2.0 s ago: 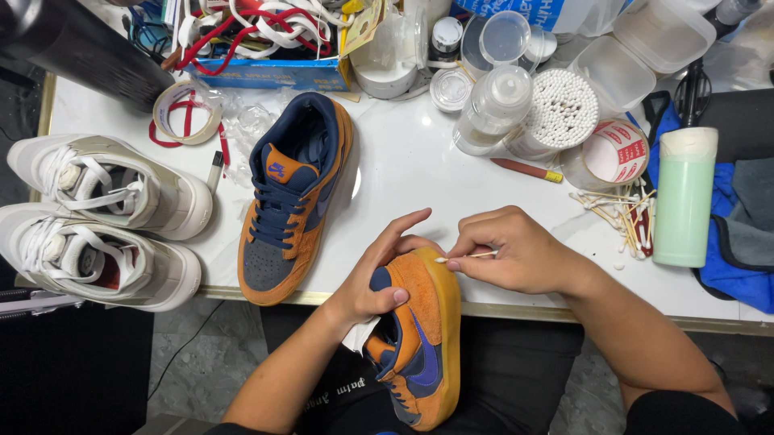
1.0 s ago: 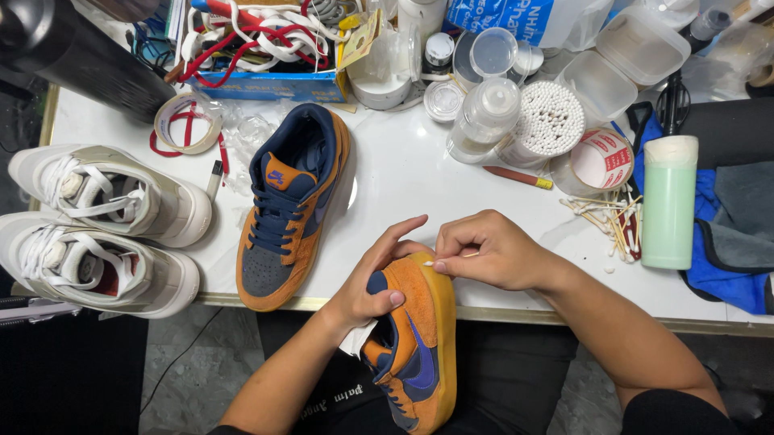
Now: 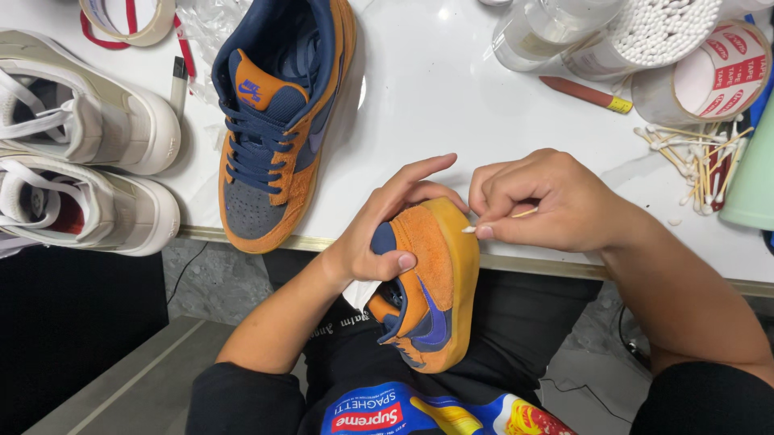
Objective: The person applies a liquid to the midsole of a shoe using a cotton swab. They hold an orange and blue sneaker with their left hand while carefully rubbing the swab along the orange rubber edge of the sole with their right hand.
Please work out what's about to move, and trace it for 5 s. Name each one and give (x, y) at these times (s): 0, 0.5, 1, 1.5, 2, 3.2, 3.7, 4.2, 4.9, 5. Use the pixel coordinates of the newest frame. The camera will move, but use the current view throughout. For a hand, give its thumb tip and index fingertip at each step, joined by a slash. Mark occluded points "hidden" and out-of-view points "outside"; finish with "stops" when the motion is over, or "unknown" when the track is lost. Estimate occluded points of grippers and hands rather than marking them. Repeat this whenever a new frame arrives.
orange and blue sneaker: (429, 286) (438, 297) (436, 311) stops
cotton swab: (501, 219) (495, 206) (494, 211) (495, 209) (499, 216) (504, 207) (502, 202) stops
left hand: (411, 263)/(451, 159) (425, 263)/(460, 158) (427, 268)/(462, 163) (432, 272)/(464, 164) (429, 271)/(461, 166) stops
right hand: (481, 231)/(504, 230) (480, 221)/(503, 222) (474, 226)/(493, 227) (476, 225)/(492, 227) (477, 228)/(492, 228) (483, 219)/(490, 216) (484, 217)/(482, 213) (482, 216)/(483, 213) (489, 216)/(481, 211) (490, 217)/(483, 212)

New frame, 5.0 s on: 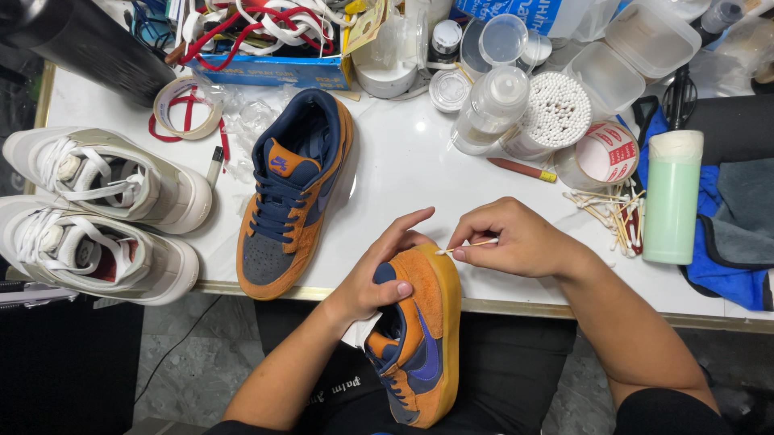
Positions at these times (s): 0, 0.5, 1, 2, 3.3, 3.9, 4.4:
orange and blue sneaker: (417, 335) (416, 335) (415, 336) (415, 337) (409, 317) (409, 309) (405, 305)
cotton swab: (468, 245) (470, 250) (469, 256) (464, 248) (470, 276) (472, 274) (466, 285)
left hand: (409, 291)/(431, 214) (408, 292)/(432, 214) (404, 292)/(428, 214) (404, 291)/(429, 216) (387, 283)/(432, 227) (380, 280)/(432, 234) (379, 283)/(437, 251)
right hand: (461, 258)/(456, 255) (462, 260)/(464, 260) (461, 264)/(466, 264) (457, 259)/(460, 260) (460, 281)/(469, 281) (464, 279)/(462, 277) (456, 290)/(462, 280)

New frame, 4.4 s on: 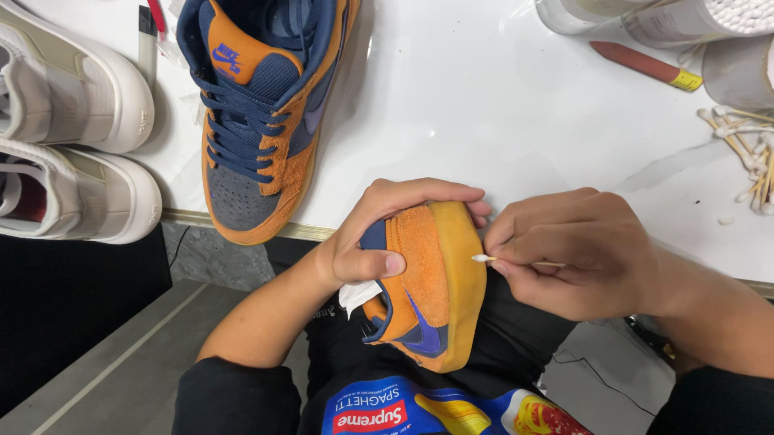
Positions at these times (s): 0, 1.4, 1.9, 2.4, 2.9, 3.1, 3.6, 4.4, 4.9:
orange and blue sneaker: (427, 286) (431, 297) (433, 302) (432, 299) (432, 307) (429, 303) (427, 328) (432, 398) (433, 407)
cotton swab: (518, 261) outside hidden hidden hidden hidden (528, 296) (512, 371) (515, 373)
left hand: (393, 265)/(478, 198) (393, 258)/(468, 185) (396, 258)/(473, 184) (401, 254)/(475, 181) (401, 255)/(474, 183) (399, 254)/(472, 183) (389, 294)/(477, 219) (399, 394)/(478, 292) (401, 403)/(478, 295)
right hand: (500, 261)/(514, 257) (766, 11)/(753, 17) unknown

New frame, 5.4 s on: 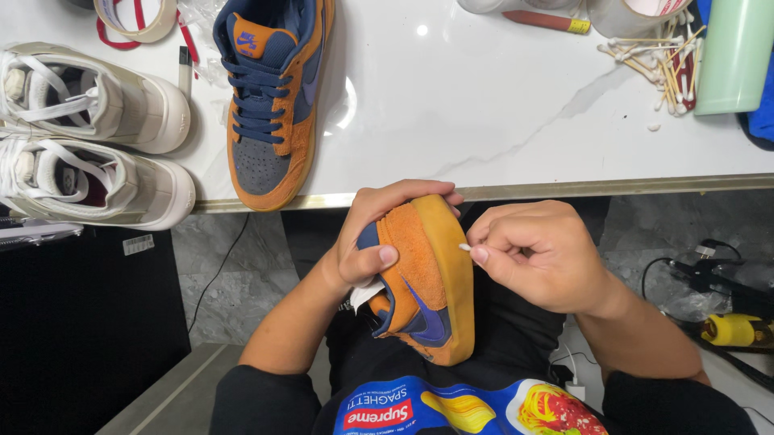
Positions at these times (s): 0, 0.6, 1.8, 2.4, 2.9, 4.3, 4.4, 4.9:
orange and blue sneaker: (422, 278) (420, 278) (415, 270) (405, 283) (405, 288) (409, 276) (411, 277) (412, 265)
cotton swab: (496, 251) (494, 245) (479, 239) (470, 219) (471, 199) (469, 219) (469, 204) (473, 228)
left hand: (389, 256)/(451, 188) (388, 255)/(450, 187) (374, 226)/(442, 170) (362, 216)/(427, 163) (361, 220)/(425, 168) (374, 206)/(436, 157) stops
right hand: (479, 248)/(497, 262) (477, 243)/(489, 255) (462, 239)/(480, 248) (456, 215)/(470, 227) (457, 209)/(461, 217) (453, 223)/(465, 225) (450, 204)/(467, 208) (454, 228)/(475, 227)

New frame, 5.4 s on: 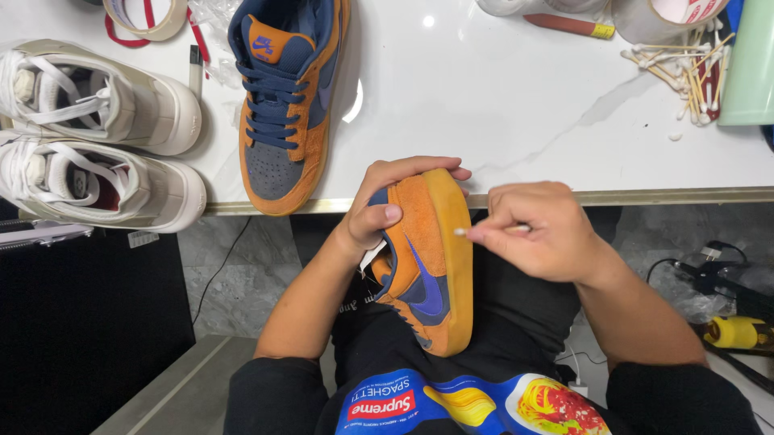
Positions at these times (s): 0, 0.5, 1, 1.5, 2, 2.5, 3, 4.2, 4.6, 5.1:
orange and blue sneaker: (427, 262) (423, 258) (425, 264) (442, 295) (453, 317) (451, 321) (451, 313) (444, 309) stops
cotton swab: (492, 230) (491, 233) (491, 212) (525, 286) (542, 281) (537, 306) (534, 293) (518, 279) (512, 269) (510, 281)
left hand: (394, 215)/(458, 163) (387, 215)/(454, 162) (392, 216)/(456, 164) (420, 292)/(473, 206) (427, 334)/(482, 236) (430, 333)/(480, 236) (437, 322)/(473, 229) (432, 293)/(456, 198) (423, 286)/(449, 195) (414, 280)/(446, 195)
right hand: (474, 228)/(493, 231) (471, 240)/(489, 241) (473, 219)/(487, 220) (504, 278)/(527, 285) (515, 284)/(551, 293) (509, 303)/(554, 311) (507, 292)/(540, 298) (495, 286)/(522, 283) (494, 278)/(510, 276) (490, 282)/(506, 280)

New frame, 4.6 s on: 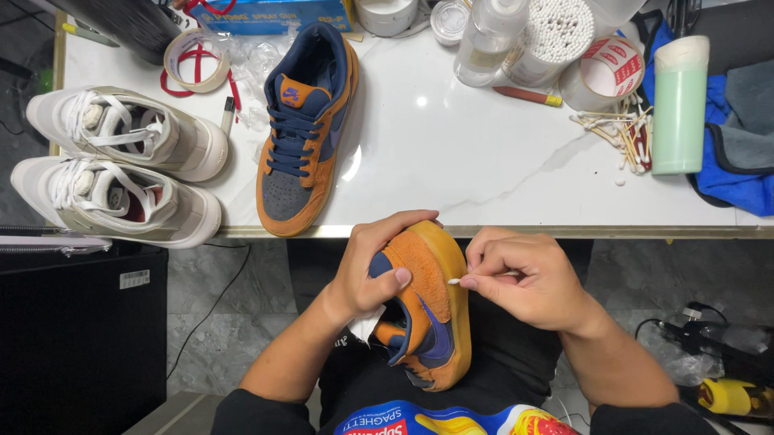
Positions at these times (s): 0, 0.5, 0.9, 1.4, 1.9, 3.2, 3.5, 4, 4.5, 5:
orange and blue sneaker: (423, 304) (421, 306) (415, 313) (415, 313) (433, 320) (413, 284) (431, 302) (446, 312) (443, 311) (439, 306)
cotton swab: (484, 279) (482, 289) (477, 268) (487, 287) (497, 284) (483, 251) (499, 276) (502, 298) (510, 302) (506, 308)
left hand: (407, 276)/(431, 214) (400, 272)/(429, 215) (390, 278)/(434, 221) (395, 316)/(433, 247) (416, 339)/(449, 264) (421, 273)/(418, 215) (446, 335)/(444, 248) (464, 358)/(458, 265) (463, 355)/(456, 262) (464, 357)/(447, 262)
right hand: (469, 287)/(482, 285) (465, 291)/(478, 288) (464, 277)/(473, 278) (467, 294)/(480, 287) (481, 291)/(494, 288) (477, 247)/(479, 249) (481, 278)/(488, 274) (486, 312)/(492, 299) (494, 309)/(498, 299) (490, 318)/(490, 295)

